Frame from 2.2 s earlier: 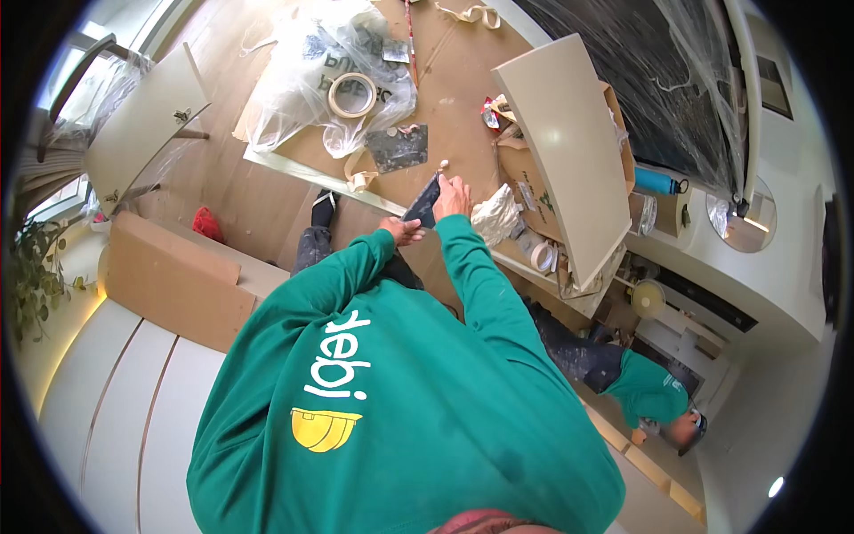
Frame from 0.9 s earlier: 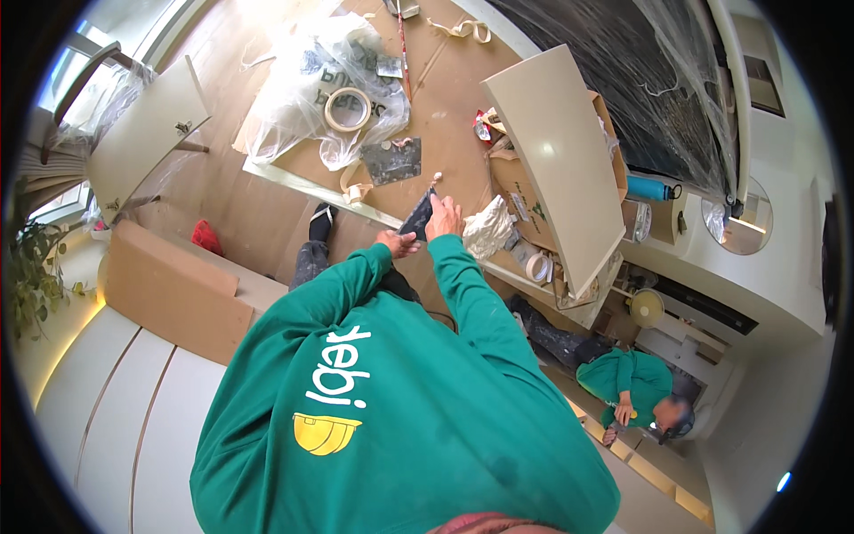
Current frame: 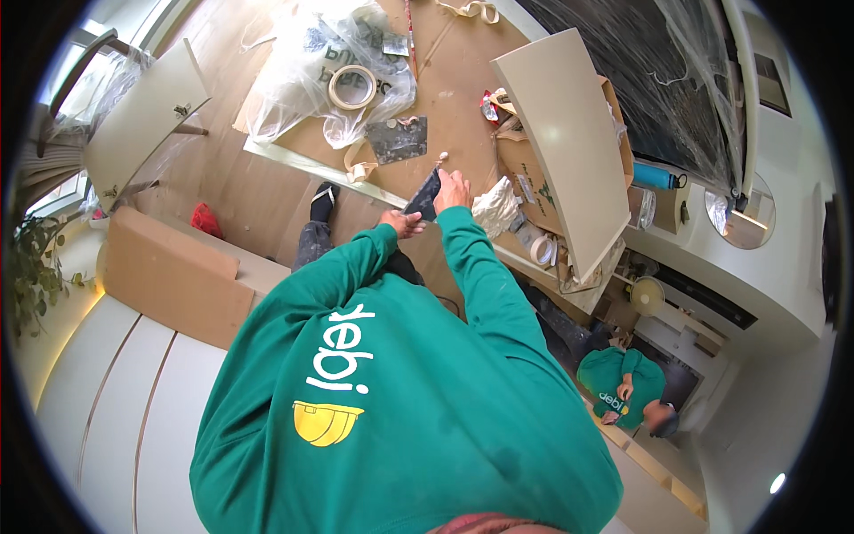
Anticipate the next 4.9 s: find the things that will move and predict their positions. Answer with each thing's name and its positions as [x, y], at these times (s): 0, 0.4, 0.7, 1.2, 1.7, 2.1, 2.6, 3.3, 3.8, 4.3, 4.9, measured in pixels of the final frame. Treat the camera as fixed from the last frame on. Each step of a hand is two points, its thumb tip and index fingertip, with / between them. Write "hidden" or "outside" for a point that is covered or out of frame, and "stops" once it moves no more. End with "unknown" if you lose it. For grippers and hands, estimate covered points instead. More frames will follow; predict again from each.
wide dark metal scraper blade: [420, 203] [421, 205] [429, 194] [431, 196] [387, 197] [388, 158] [487, 104] [349, 158] [376, 150] [458, 146] [529, 184]
dark blue metal scraper blade: [431, 188] [433, 190] [436, 191] [442, 193] [448, 195] [461, 193] [525, 212] [476, 167] [507, 172] [567, 187] [621, 172]
left hand: [418, 213]/[417, 221] [420, 215]/[419, 224] [418, 214]/[418, 222] [413, 216]/[412, 223] [374, 198]/[375, 200] [357, 145]/[355, 142] [468, 71]/[474, 67] [315, 145]/[327, 134] [344, 125]/[361, 122] [463, 107]/[456, 104] [565, 144]/[541, 117]
right hand: [445, 190]/[439, 176] [438, 204]/[435, 186] [424, 220]/[424, 198] [419, 228]/[415, 206] [456, 182]/[465, 181] [472, 193]/[481, 182] [543, 196]/[545, 178] [474, 169]/[487, 162] [453, 206]/[448, 196] [587, 173]/[587, 155] [612, 156]/[649, 137]

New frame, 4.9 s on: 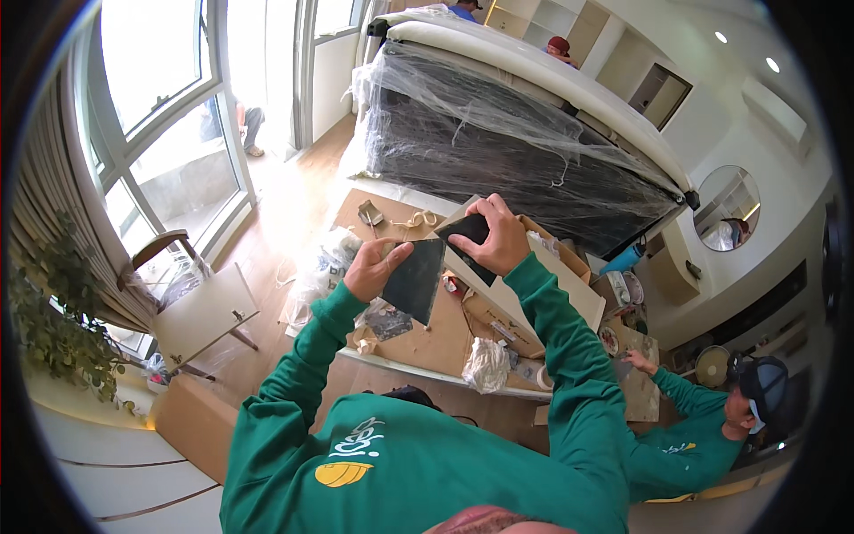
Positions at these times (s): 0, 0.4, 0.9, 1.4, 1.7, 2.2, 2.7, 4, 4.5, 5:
wide dark metal scraper blade: [415, 278] [415, 271] [431, 263] [434, 260] [433, 261] [437, 263] [390, 249] [405, 305] [411, 306] [399, 314]
dark blue metal scraper blade: [470, 244] [466, 260] [494, 229] [486, 233] [482, 239] [474, 240] [493, 233] [434, 280] [455, 270] [420, 293]
left hand: [410, 245]/[408, 244] [406, 240]/[408, 243] [423, 234]/[421, 235] [428, 232]/[424, 232] [424, 232]/[418, 232] [430, 231]/[422, 232] [398, 240]/[416, 247] [429, 305]/[432, 315] [435, 311]/[436, 320] [431, 303]/[440, 311]
right hand: [454, 239]/[471, 215] [451, 264]/[465, 240] [481, 219]/[505, 200] [472, 218]/[498, 202] [469, 226]/[493, 207] [461, 230]/[484, 215] [498, 211]/[499, 210] [435, 267]/[452, 259] [459, 253]/[474, 249] [419, 281]/[435, 269]

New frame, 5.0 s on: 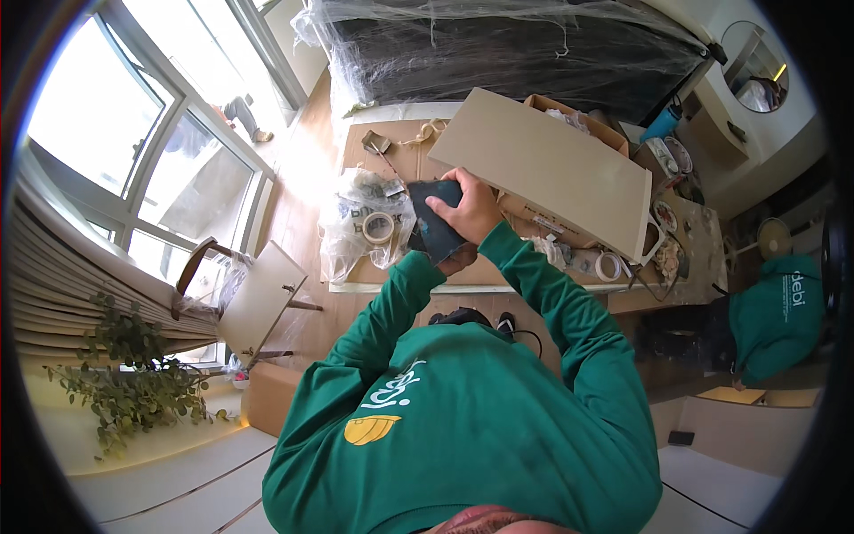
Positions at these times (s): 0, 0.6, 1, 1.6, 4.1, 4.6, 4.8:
wide dark metal scraper blade: [424, 240] [422, 215] [421, 215] [416, 238] [597, 255] [576, 190] [565, 179]
dark blue metal scraper blade: [436, 214] [458, 205] [452, 218] [485, 197] [636, 335] [691, 345] [712, 315]
left hand: [455, 219]/[467, 225] [427, 199]/[449, 193] [421, 194]/[446, 192] [386, 237]/[396, 231] [589, 210]/[596, 228] [561, 173]/[568, 174] [549, 163]/[554, 160]
right hand: [430, 202]/[447, 182] [448, 186]/[472, 171] [443, 202]/[465, 183] [500, 195]/[494, 197] [642, 331]/[641, 335] [691, 349]/[692, 349] [719, 322]/[718, 320]

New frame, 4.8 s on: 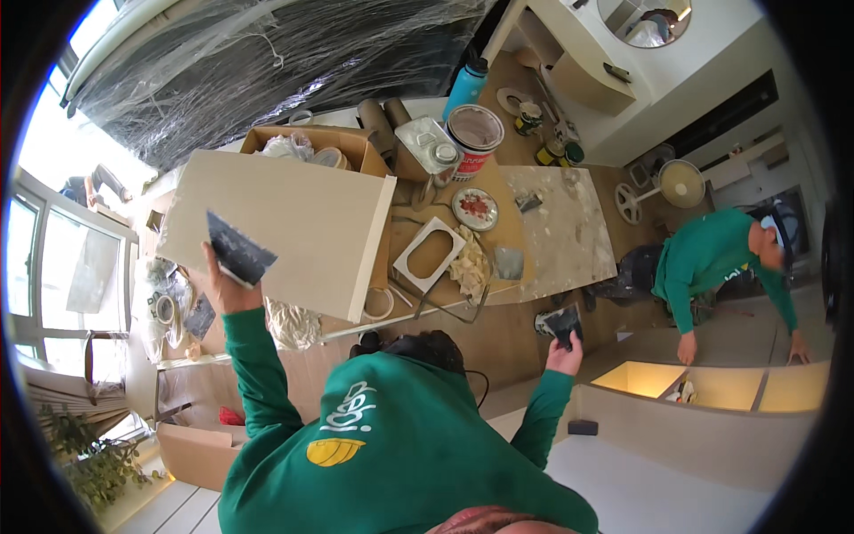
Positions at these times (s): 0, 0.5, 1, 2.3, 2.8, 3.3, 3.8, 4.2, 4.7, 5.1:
wide dark metal scraper blade: [237, 250] [274, 449] [366, 491] [474, 135] [490, 149] [431, 247] [380, 332] [382, 345] [387, 352] [359, 354]
dark blue metal scraper blade: [563, 324] [496, 111] hidden [553, 89] [537, 135] [493, 194] [429, 256] [377, 297] [390, 281] [407, 281]
left hand: [205, 247]/[221, 233] [261, 460]/[263, 450] [363, 508]/[368, 495] [445, 122]/[454, 123] [462, 126]/[475, 131] [385, 221]/[412, 220] [326, 320]/[354, 303] [327, 336]/[352, 312] [339, 345]/[359, 321] [310, 350]/[330, 328]
right hand: [573, 333]/[575, 328] [504, 115]/[505, 111] [457, 140]/[454, 139] [559, 88]/[550, 84] [560, 146]/[542, 132] [525, 208]/[491, 213] [472, 264]/[421, 278] [422, 314]/[373, 339] [443, 294]/[394, 318] [449, 298]/[417, 290]

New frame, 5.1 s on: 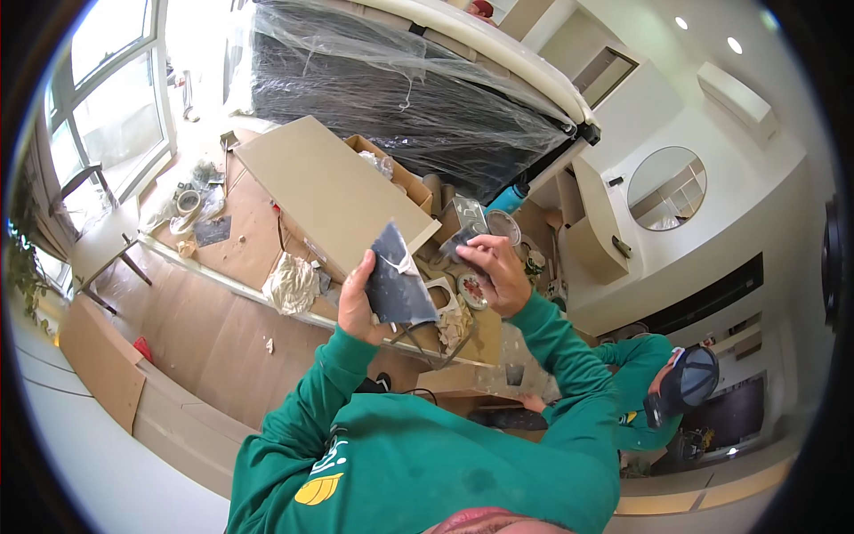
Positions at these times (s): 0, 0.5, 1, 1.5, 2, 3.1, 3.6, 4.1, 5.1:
wide dark metal scraper blade: [398, 279] [387, 257] [402, 260] [411, 263] [419, 246] [430, 223] [460, 233] [562, 303] [544, 346]
dark blue metal scraper blade: [462, 243] [441, 271] [447, 295] [458, 312] [464, 302] [462, 328] [510, 277] [565, 315] [616, 361]
left hand: [370, 252]/[389, 251] [355, 238]/[366, 235] [370, 234]/[380, 234] [385, 234]/[392, 235] [392, 216]/[399, 216] [403, 181]/[407, 182] [420, 211]/[437, 226] [557, 293]/[542, 306] [541, 316]/[543, 328]
right hand: [477, 272]/[468, 247] [444, 285]/[443, 253] [444, 301]/[441, 270] [455, 301]/[446, 268] [466, 293]/[456, 262] [464, 306]/[447, 290] [544, 277]/[531, 259] [589, 317]/[580, 304] [617, 375]/[623, 361]

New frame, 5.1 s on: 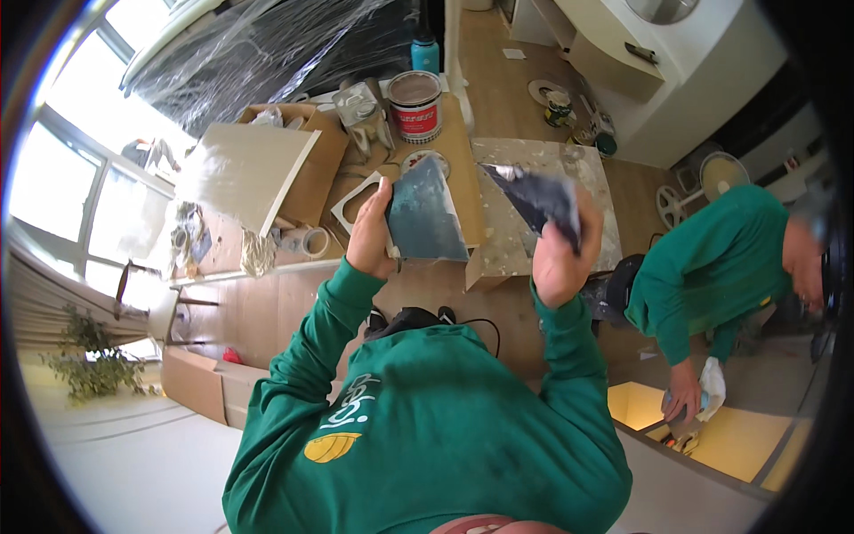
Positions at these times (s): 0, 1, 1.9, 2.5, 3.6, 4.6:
wide dark metal scraper blade: [426, 214] [324, 248] [334, 317] [309, 332] [279, 268] [227, 299]
dark blue metal scraper blade: [538, 203] [397, 214] [438, 170] [430, 170] [360, 170] [199, 270]
left hand: [386, 178]/[413, 189] [310, 230]/[327, 227] [314, 312]/[322, 307] [290, 332]/[296, 329] [256, 266]/[268, 257] [201, 284]/[215, 275]
right hand: [554, 231]/[554, 200] [414, 233]/[390, 217] [450, 173]/[437, 166] [446, 177]/[432, 169] [380, 174]/[348, 171] [218, 286]/[199, 286]

